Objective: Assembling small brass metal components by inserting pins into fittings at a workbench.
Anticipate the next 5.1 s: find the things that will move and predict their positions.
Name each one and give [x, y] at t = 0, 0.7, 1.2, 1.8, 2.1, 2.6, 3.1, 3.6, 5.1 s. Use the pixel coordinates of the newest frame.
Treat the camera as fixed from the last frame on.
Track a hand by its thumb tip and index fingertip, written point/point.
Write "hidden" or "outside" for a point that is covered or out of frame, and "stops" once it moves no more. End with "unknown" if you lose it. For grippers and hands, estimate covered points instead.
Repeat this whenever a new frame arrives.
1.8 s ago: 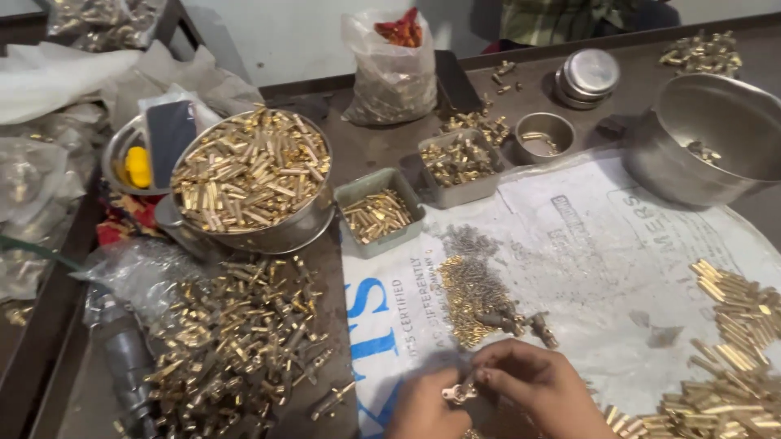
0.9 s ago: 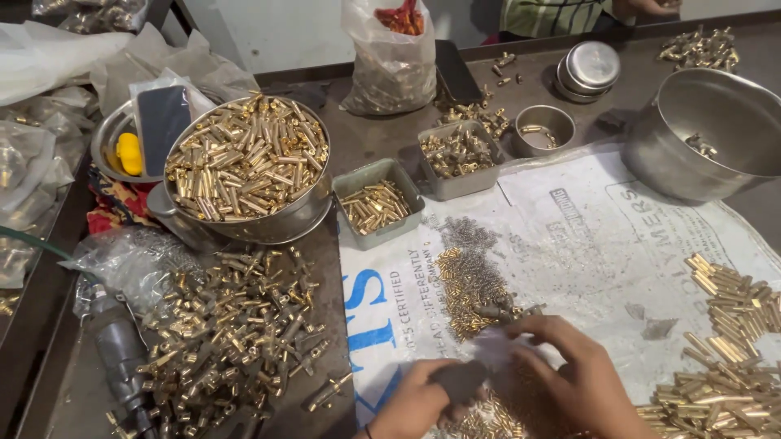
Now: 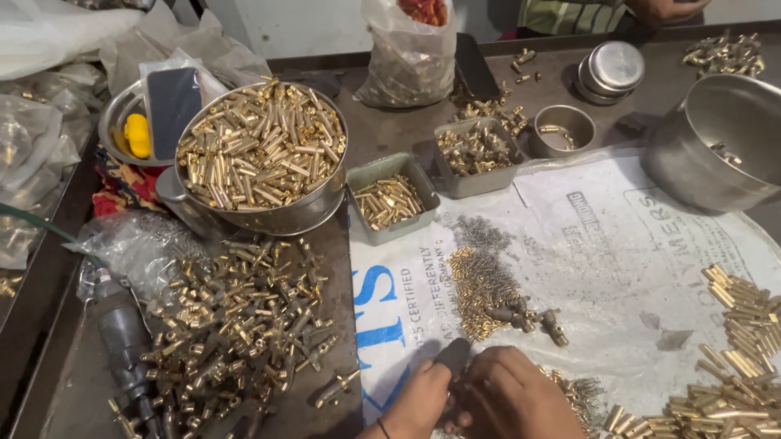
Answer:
left hand: [450, 362]/[464, 380] [453, 355]/[475, 361] [454, 360]/[474, 359] [468, 359]/[482, 376] [472, 354]/[481, 392] [478, 373]/[477, 393] [482, 398]/[495, 379] [476, 382]/[482, 382] [480, 389]/[480, 368]
right hand: [474, 395]/[476, 378] [470, 380]/[481, 365] [483, 382]/[484, 376] [483, 394]/[495, 386] [535, 397]/[538, 362] [557, 390]/[554, 369] [514, 392]/[508, 375] [495, 400]/[490, 378] [515, 409]/[504, 383]

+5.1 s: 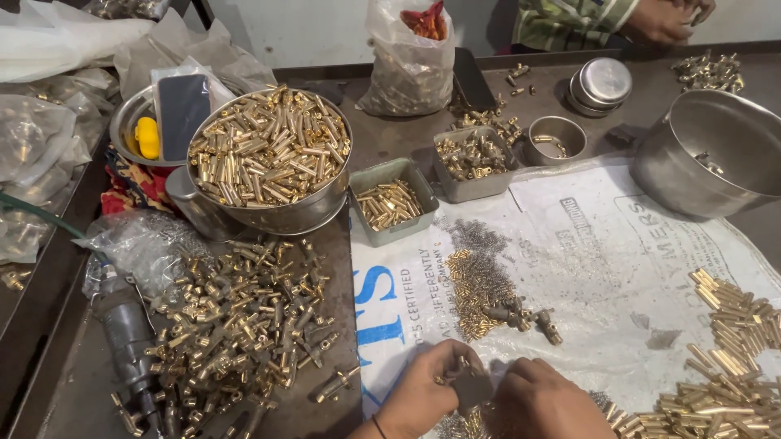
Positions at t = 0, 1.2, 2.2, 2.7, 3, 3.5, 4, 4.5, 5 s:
brass cross-shaped fitting: [461, 370] [469, 367] [478, 383] [479, 390] [479, 391] [476, 388] [473, 383] [473, 390] [466, 383]
left hand: [479, 388]/[478, 368] [477, 387]/[487, 374] [489, 403]/[497, 385] [488, 409]/[499, 389] [486, 412]/[498, 389] [486, 408]/[499, 389] [477, 408]/[492, 391] [486, 410]/[497, 392] [480, 405]/[496, 389]
right hand: [512, 410]/[502, 385] [507, 402]/[499, 370] [511, 392]/[511, 378] [499, 395]/[501, 381] [497, 393]/[497, 378] [499, 394]/[499, 381] [496, 394]/[496, 380] [502, 401]/[494, 380] [495, 410]/[481, 373]

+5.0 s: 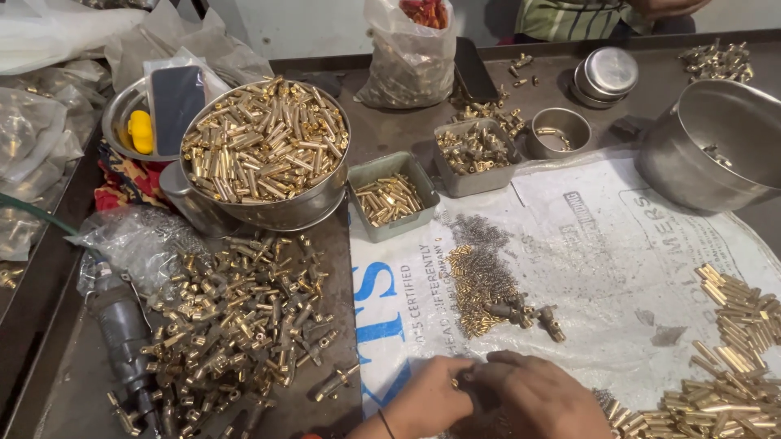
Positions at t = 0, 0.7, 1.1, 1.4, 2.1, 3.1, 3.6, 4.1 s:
left hand: [480, 401]/[496, 385] [479, 390]/[495, 379] [481, 397]/[501, 383] [481, 394]/[496, 374] [484, 405]/[496, 386] [487, 394]/[493, 399] [482, 379]/[486, 400] [479, 377]/[488, 393]
right hand: [494, 407]/[480, 369] [681, 386]/[687, 369] [652, 367]/[649, 348] [519, 373]/[514, 352] [512, 368]/[505, 355] [503, 386]/[494, 364] [495, 393]/[490, 369] [494, 398]/[487, 356]

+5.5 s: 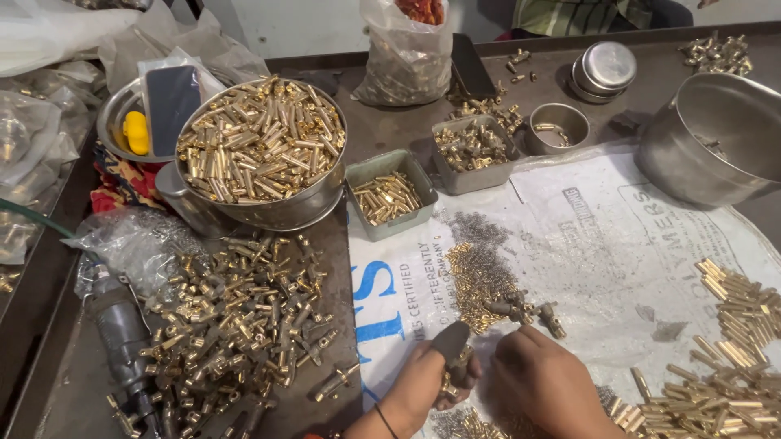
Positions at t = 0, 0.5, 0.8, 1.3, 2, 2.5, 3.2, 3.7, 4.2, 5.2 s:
brass cross-shaped fitting: [459, 363] [452, 385] [452, 386] [455, 392] [446, 404] hidden hidden hidden [439, 428] [432, 419]
brass cross-shaped fitting: [552, 320] [552, 320] [552, 320] [552, 320] [483, 351] [459, 385] [445, 380] [457, 377] [454, 380] [448, 387]
left hand: [458, 333]/[472, 370] [453, 344]/[466, 352] [454, 356]/[469, 358] [466, 351]/[482, 366] [474, 369]/[483, 358] [461, 412]/[476, 379] [468, 394]/[475, 376] [459, 396]/[470, 374] [471, 390]/[479, 394] [443, 362]/[463, 390]
right hand: [499, 368]/[503, 353] [477, 376]/[480, 362] [475, 377]/[481, 362] [473, 379]/[481, 365] [509, 365]/[500, 344] [489, 387]/[485, 368] [621, 365]/[629, 347] [505, 369]/[494, 354] [480, 389]/[477, 373] [500, 363]/[498, 347]

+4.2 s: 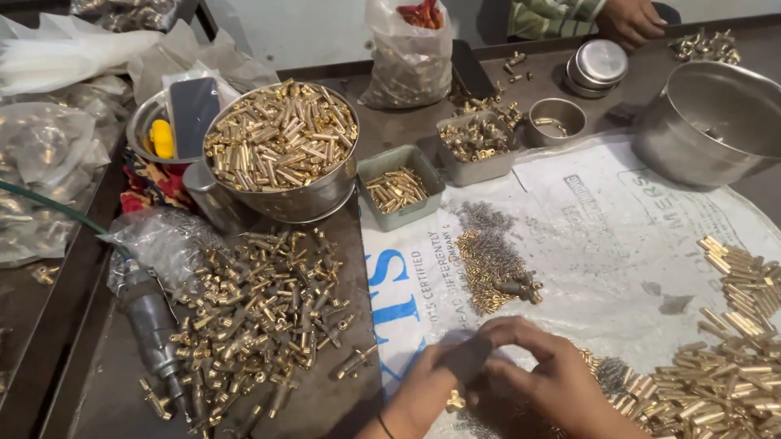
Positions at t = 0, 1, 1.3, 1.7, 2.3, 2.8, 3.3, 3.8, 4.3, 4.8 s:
brass cross-shaped fitting: [455, 400] [449, 393] [449, 385] [445, 383] [444, 390] [446, 389] hidden hidden hidden hidden
brass cross-shaped fitting: [468, 356] [462, 360] [456, 355] [451, 352] [451, 350] [455, 353] hidden hidden hidden hidden
brass cross-shaped fitting: [527, 291] [527, 291] [527, 291] [527, 291] [527, 291] [527, 291] [532, 294] [487, 317] [475, 345] [454, 328]
left hand: [485, 363]/[492, 368] [456, 340]/[476, 366] [450, 330]/[471, 355] [442, 322]/[466, 349] [439, 326]/[451, 346] [448, 327]/[457, 351] [294, 286]/[279, 258] [463, 330]/[460, 299] [481, 368]/[493, 339] [470, 348]/[470, 321]
right hand: [493, 362]/[489, 347] [511, 339]/[509, 325] [542, 324]/[540, 314] [519, 336]/[523, 325] [466, 369]/[466, 350] [470, 363]/[473, 348] [550, 298]/[549, 282] [516, 320]/[511, 301] [499, 348]/[495, 335] [665, 295]/[660, 277]

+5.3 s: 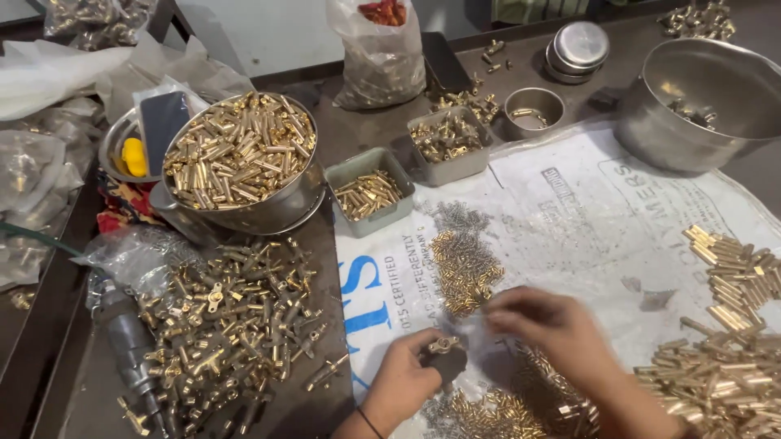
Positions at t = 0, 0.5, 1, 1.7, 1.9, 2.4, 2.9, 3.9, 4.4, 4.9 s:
brass cross-shaped fitting: [483, 302] [483, 302] [483, 302] [483, 302] [483, 302] [492, 311] [470, 321] [426, 342] [430, 341] [434, 343]
left hand: [451, 364]/[456, 342] [451, 363]/[460, 357] [434, 326]/[452, 349] [422, 332]/[441, 341] [424, 336]/[439, 341] [439, 337]/[450, 356] [442, 359]/[457, 341] [449, 356]/[447, 342] [449, 353]/[459, 343] [451, 355]/[461, 346]
right hand: [514, 316]/[503, 302] [461, 354]/[459, 337] [503, 345]/[500, 333] [452, 353]/[450, 340] [447, 355]/[446, 342] [474, 332]/[477, 318] [494, 324]/[492, 303] [488, 400]/[492, 381] [491, 407]/[484, 389] [492, 408]/[493, 388]

